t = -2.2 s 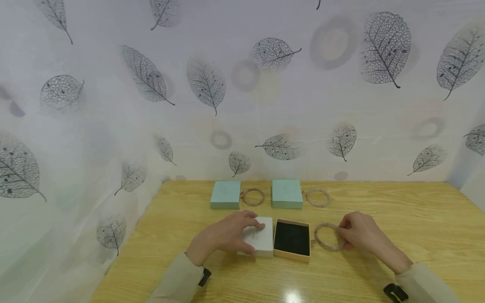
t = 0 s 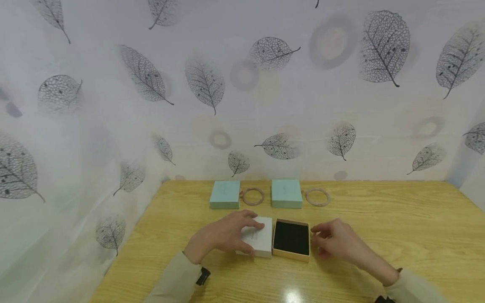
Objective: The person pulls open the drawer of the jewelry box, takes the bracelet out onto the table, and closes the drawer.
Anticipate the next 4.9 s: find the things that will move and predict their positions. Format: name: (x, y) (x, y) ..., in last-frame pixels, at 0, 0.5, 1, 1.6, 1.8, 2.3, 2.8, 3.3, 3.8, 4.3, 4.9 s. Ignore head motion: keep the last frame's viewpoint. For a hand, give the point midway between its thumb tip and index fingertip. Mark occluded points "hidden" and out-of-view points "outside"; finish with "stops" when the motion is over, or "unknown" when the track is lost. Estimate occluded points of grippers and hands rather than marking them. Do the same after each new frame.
right hand: (311, 237) (307, 234) (306, 233) (305, 232) (305, 232) (304, 232) (304, 233) (303, 233) (302, 233) (299, 233) (296, 233)

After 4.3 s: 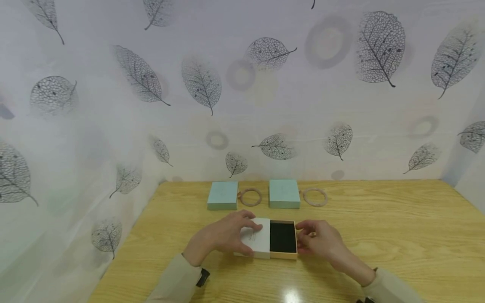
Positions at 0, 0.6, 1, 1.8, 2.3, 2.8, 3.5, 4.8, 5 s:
tan box drawer with black lining: (283, 239) (282, 239) (280, 239) (278, 239) (277, 239) (277, 239) (275, 238) stops
right hand: (297, 233) (294, 233) (292, 234) (287, 233) (286, 232) (284, 233) (282, 232) (277, 232) (276, 232)

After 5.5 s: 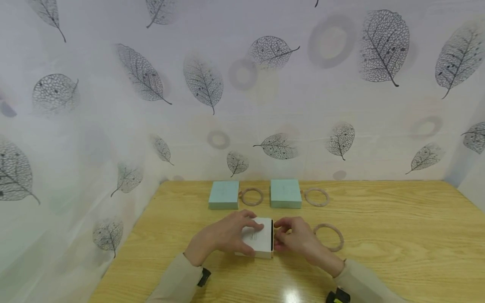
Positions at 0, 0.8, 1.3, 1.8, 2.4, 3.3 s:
white jewelry box: (255, 237) (255, 237) (255, 237) (256, 238) (263, 237) (276, 235)
left hand: (259, 242) (259, 242) (259, 242) (260, 242) (267, 241) (279, 239)
right hand: (275, 231) (271, 231) (284, 231) (327, 229) (357, 233) (376, 236)

